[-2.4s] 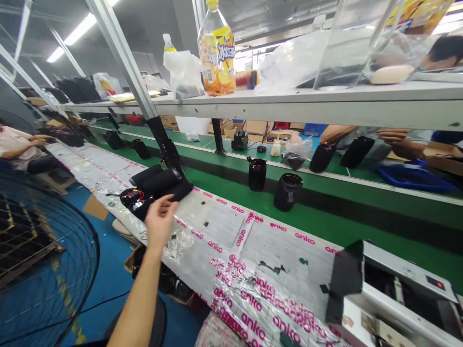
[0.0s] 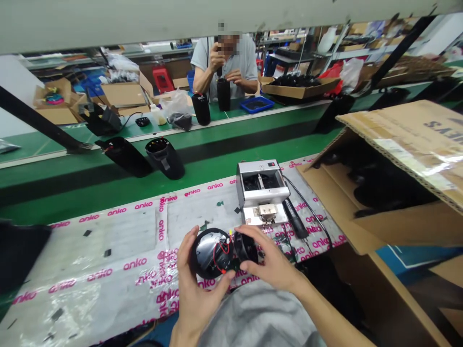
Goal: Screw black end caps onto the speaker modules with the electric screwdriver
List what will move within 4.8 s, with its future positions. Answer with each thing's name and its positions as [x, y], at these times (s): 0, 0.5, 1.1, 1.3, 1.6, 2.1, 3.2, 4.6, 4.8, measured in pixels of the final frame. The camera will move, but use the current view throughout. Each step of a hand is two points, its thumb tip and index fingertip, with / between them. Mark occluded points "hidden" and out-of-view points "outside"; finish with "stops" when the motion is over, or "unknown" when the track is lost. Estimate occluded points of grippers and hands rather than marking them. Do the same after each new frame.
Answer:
black cylindrical speaker module: [212, 254] [211, 253] [211, 252] [212, 250] [214, 252] [209, 251] [208, 251] [202, 256] [199, 259]
black end cap with strap: [245, 251] [243, 262] [253, 248] [249, 252] [254, 255] [249, 243] [242, 251] [230, 261] [221, 260]
left hand: [227, 263]/[196, 238] [220, 254]/[199, 233] [209, 266]/[207, 271] [216, 259]/[214, 267] [222, 254]/[228, 258] [219, 249]/[225, 253] [222, 250]/[227, 253] [213, 253]/[216, 262] [210, 258]/[217, 259]
right hand: [240, 267]/[236, 230] [253, 275]/[236, 240] [268, 236]/[242, 226] [265, 240]/[237, 229] [269, 239]/[239, 236] [266, 224]/[232, 221] [254, 258]/[227, 231] [236, 323]/[218, 229] [228, 318]/[209, 232]

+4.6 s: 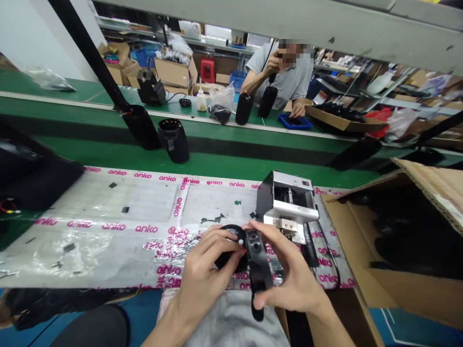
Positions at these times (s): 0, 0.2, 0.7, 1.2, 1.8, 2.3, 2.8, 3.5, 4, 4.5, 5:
black cylindrical speaker module: [231, 245] [228, 247] [224, 246] [229, 253] [234, 257] [235, 255] [232, 256] [229, 253] [233, 257] [236, 259] [238, 257]
black end cap with strap: [257, 260] [250, 256] [246, 252] [245, 255] [241, 258] [243, 256] [249, 264] [250, 263] [244, 262] [236, 258] [239, 256]
left hand: [237, 246]/[242, 256] [233, 250]/[244, 253] [235, 250]/[241, 235] [239, 256]/[238, 232] [242, 257]/[241, 232] [243, 258]/[242, 234] [238, 261]/[248, 246] [236, 258]/[244, 243] [241, 260]/[237, 243] [216, 259]/[226, 230] [220, 248]/[233, 230]
right hand: [253, 322]/[249, 225] [243, 314]/[245, 225] [240, 309]/[238, 223] [242, 304]/[239, 225] [239, 305]/[237, 227] [238, 303]/[238, 225] [254, 319]/[244, 231] [247, 324]/[247, 231] [234, 320]/[242, 233] [218, 307]/[246, 232] [244, 286]/[249, 234]

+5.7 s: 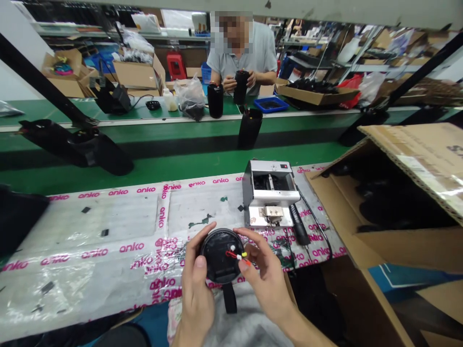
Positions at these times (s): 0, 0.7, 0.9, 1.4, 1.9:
black electric screwdriver: [299, 226] [299, 226] [299, 226] [299, 226] [303, 216]
left hand: [198, 253]/[207, 232] [217, 276]/[212, 227] [219, 279]/[213, 227] [218, 219]/[236, 227] [226, 223]/[247, 238]
right hand: [237, 259]/[236, 231] [241, 256]/[240, 229] [241, 255]/[240, 230] [298, 226]/[286, 236] [296, 209]/[299, 209]

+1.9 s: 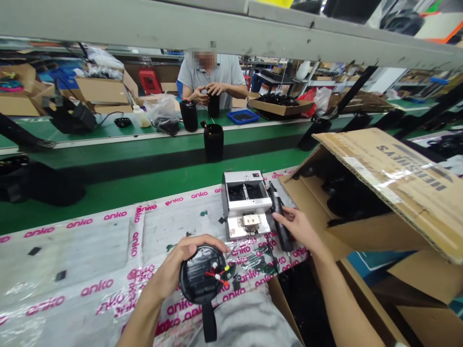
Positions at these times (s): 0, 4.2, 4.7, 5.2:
black cylindrical speaker module: [203, 275] [202, 279] [193, 283] [208, 277]
black end cap with strap: [203, 273] [205, 277] [194, 281] [208, 274]
black electric screwdriver: [281, 220] hidden [237, 260] [246, 250]
left hand: [201, 242]/[225, 254] [192, 291]/[181, 259] [207, 299]/[185, 264] [223, 280]/[188, 255]

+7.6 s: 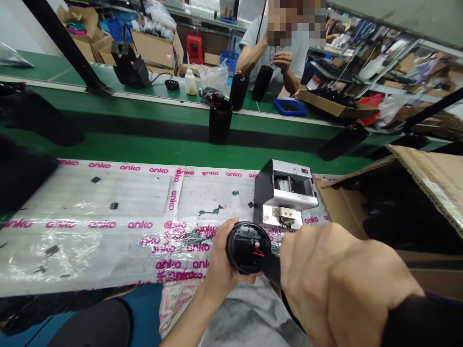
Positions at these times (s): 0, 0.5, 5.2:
black cylindrical speaker module: [247, 249] [243, 248] [228, 137]
black end cap with strap: [248, 247] [246, 247] [229, 121]
black electric screwdriver: [347, 299] hidden [307, 236]

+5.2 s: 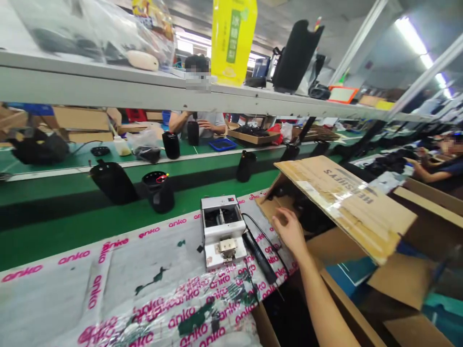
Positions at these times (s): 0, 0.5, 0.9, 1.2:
black end cap with strap: hidden [278, 195] [272, 226] [250, 268]
right hand: [271, 214]/[274, 208] [273, 188]/[278, 186] [274, 233]/[279, 212] [254, 288]/[240, 255]

